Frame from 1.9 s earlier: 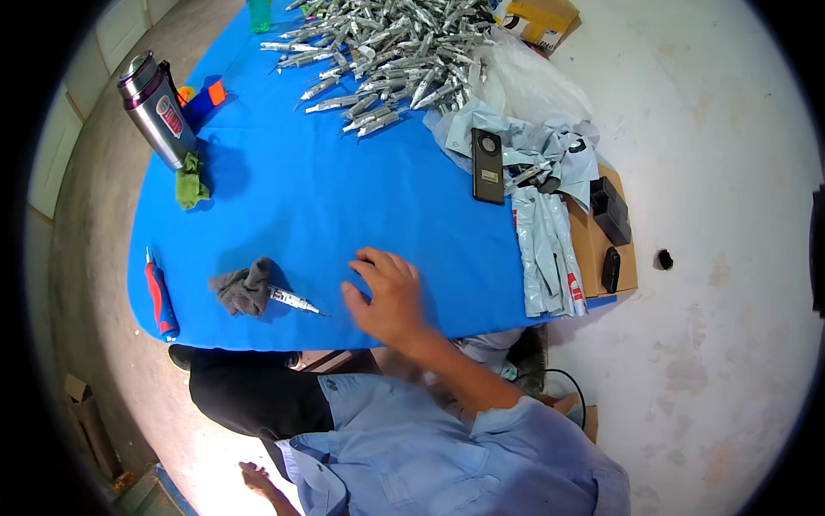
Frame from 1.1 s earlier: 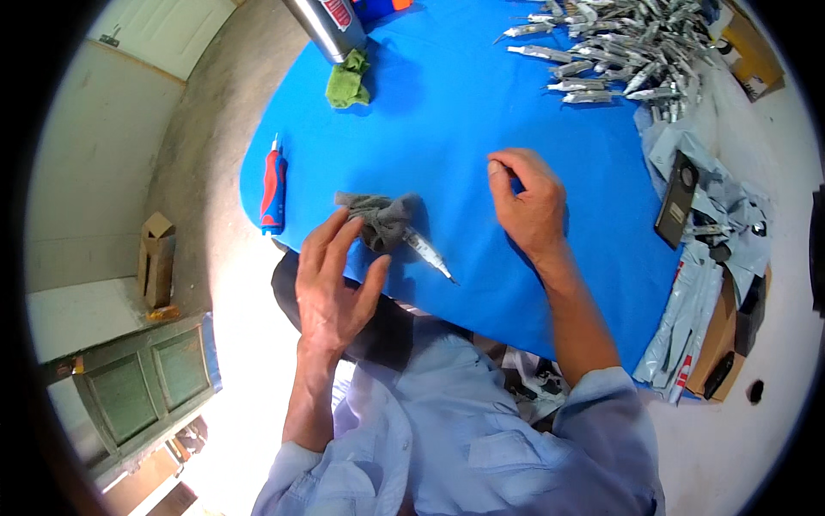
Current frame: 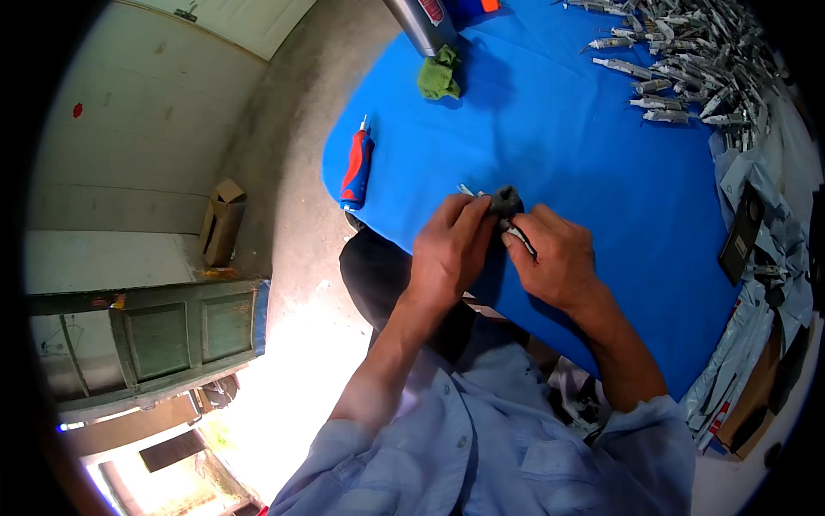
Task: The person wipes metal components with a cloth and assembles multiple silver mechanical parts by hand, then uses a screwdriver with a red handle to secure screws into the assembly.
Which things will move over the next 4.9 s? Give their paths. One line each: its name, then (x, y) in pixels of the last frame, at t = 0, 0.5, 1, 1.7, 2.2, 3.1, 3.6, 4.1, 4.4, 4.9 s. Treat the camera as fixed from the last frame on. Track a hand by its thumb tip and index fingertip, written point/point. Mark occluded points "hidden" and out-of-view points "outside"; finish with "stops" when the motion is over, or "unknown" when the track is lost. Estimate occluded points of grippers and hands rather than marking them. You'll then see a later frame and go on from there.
gray cloth: (504, 204) (508, 215) (447, 194) (458, 212) (497, 219) (438, 218) (459, 213) (493, 221) (437, 213) (462, 206)
silver mechanical part: (496, 218) (494, 214) (487, 219) (476, 219) (468, 221) (465, 223) (475, 225) (469, 221) (464, 221) (475, 224)
left hand: (488, 219)/(486, 200) (492, 233)/(488, 213) (438, 201)/(431, 190) (454, 216)/(449, 204) (495, 234)/(496, 221) (427, 212)/(426, 205) (454, 218)/(452, 208) (494, 240)/(494, 226) (425, 210)/(423, 200) (452, 211)/(450, 203)

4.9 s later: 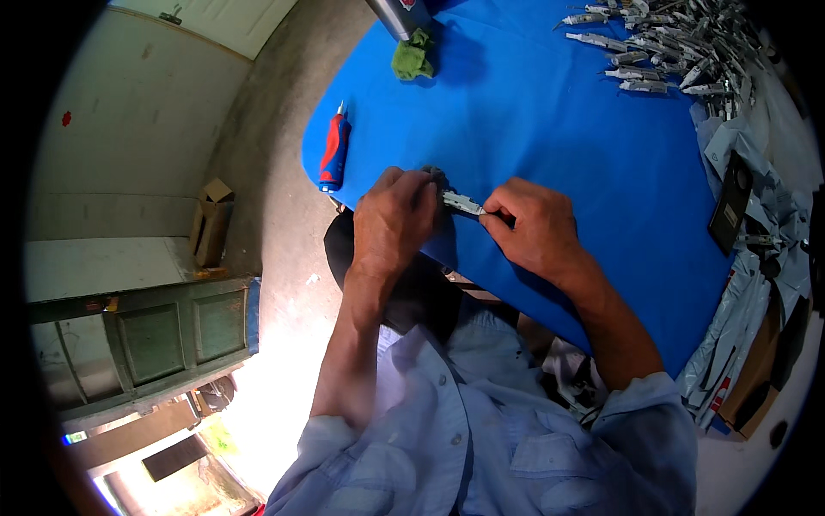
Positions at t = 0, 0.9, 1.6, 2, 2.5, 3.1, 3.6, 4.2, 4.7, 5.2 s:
gray cloth: (436, 182) (451, 199) (454, 193) (420, 186) (443, 187) (446, 184) (410, 184) (441, 190) (419, 218) (393, 247)
silver mechanical part: (450, 200) (436, 202) (431, 193) (442, 197) (449, 196) (452, 197) (443, 193) (460, 176) (494, 188) (447, 233)
left hand: (427, 188)/(425, 180) (452, 214)/(447, 200) (467, 217)/(465, 203) (400, 182)/(397, 174) (432, 189)/(428, 180) (444, 191)/(442, 185) (399, 183)/(395, 175) (468, 220)/(465, 204) (418, 228)/(414, 215) (395, 254)/(386, 242)
right hand: (487, 218)/(498, 213) (479, 222)/(485, 210) (485, 215)/(495, 216) (480, 219)/(492, 220) (484, 218)/(496, 219) (483, 217)/(495, 218) (486, 218)/(492, 214) (495, 202)/(495, 184) (524, 185)/(525, 186) (465, 218)/(466, 225)

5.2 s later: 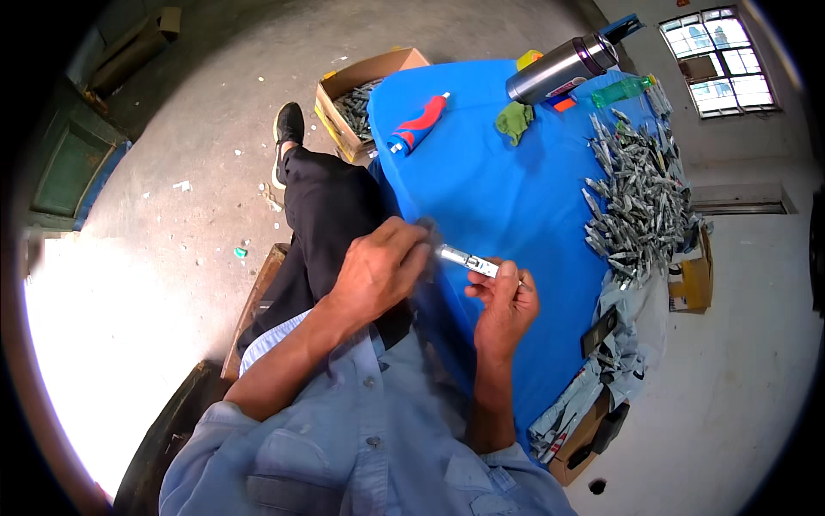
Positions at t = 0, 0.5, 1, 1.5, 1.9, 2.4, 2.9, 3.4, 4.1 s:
gray cloth: (429, 246) (437, 255) (433, 312) (430, 308) (427, 314) (409, 306) (444, 301) (433, 293) (442, 317)
silver mechanical part: (472, 262) (471, 277) (474, 284) (461, 258) (470, 269) (474, 283) (448, 277) (443, 285) (441, 290)
left hand: (425, 252)/(428, 239) (439, 280)/(444, 265) (433, 301)/(431, 294) (428, 303)/(426, 290) (421, 305)/(418, 295) (405, 294)/(403, 282) (436, 302)/(440, 288) (425, 284)/(425, 273) (432, 317)/(432, 311)
right hand: (504, 263)/(490, 266) (499, 273)/(482, 274) (505, 260)/(491, 273) (449, 289)/(459, 248) (463, 289)/(469, 253) (483, 292)/(473, 261) (457, 301)/(441, 270) (446, 305)/(441, 274) (458, 295)/(440, 271)

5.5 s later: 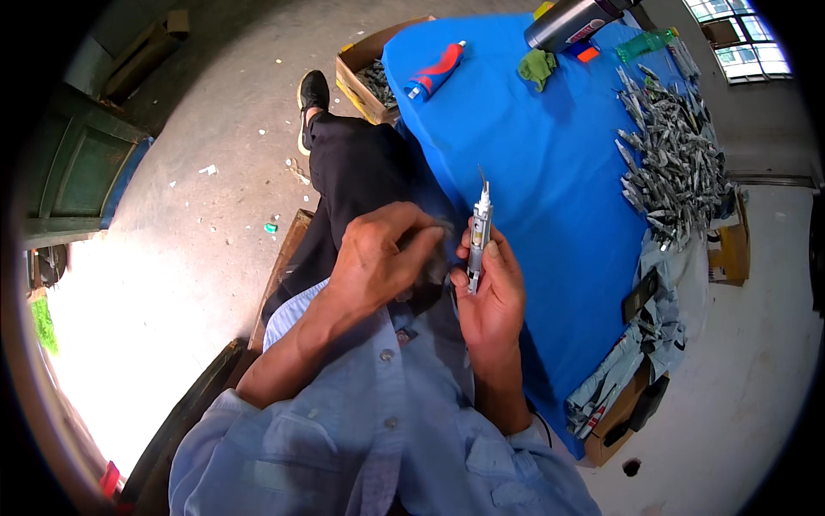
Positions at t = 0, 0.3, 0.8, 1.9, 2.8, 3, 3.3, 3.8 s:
gray cloth: (436, 258) (457, 269) (443, 247) (440, 230) (420, 212) (420, 220) (429, 216) (502, 157)
silver mechanical part: (480, 239) (468, 240) (471, 243) (472, 239) (454, 238) (465, 223) (530, 175) (570, 137)
left hand: (438, 240)/(433, 234) (451, 244)/(445, 238) (438, 233)/(434, 228) (433, 216)/(431, 211) (415, 191)/(408, 187) (415, 196)/(407, 199) (429, 182)/(421, 187) (492, 159)/(490, 137)
right hand: (494, 249)/(474, 226) (486, 247)/(467, 223) (487, 248)/(468, 222) (486, 240)/(463, 218) (473, 236)/(444, 232) (489, 217)/(458, 209) (548, 177)/(520, 164) (579, 142)/(564, 132)

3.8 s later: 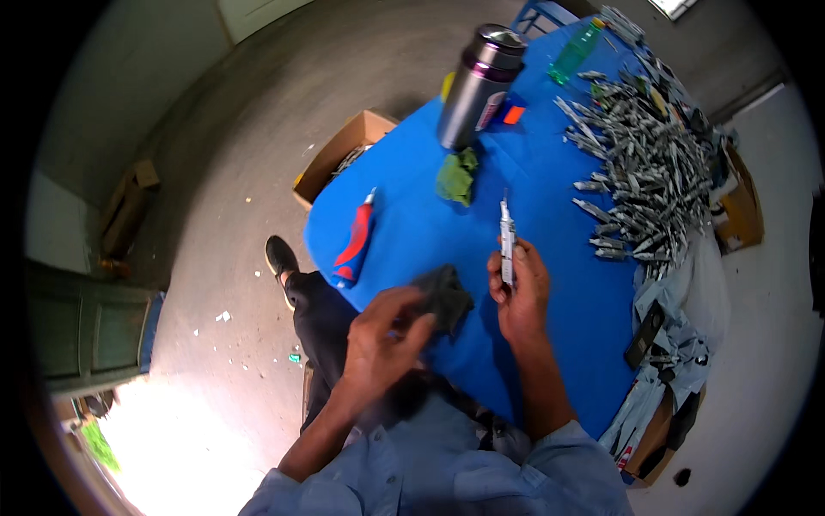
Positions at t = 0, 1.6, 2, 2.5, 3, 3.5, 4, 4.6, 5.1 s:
gray cloth: (442, 299) (462, 302) stops
silver mechanical part: (507, 245) (543, 205) (544, 211) (543, 211) (545, 211) (544, 216) stops
left hand: (427, 318)/(420, 295) (540, 202)/(539, 199) (546, 204)/(546, 199) (543, 203)/(543, 197) (547, 203)/(548, 199) (541, 202)/(541, 202) (551, 223)/(548, 217) (545, 218)/(544, 215) (546, 218)/(544, 216)
right hand: (517, 248)/(501, 240) (546, 220)/(543, 203) (547, 220)/(540, 205) (545, 223)/(541, 205) (546, 222)/(538, 206) (557, 220)/(541, 206) stops

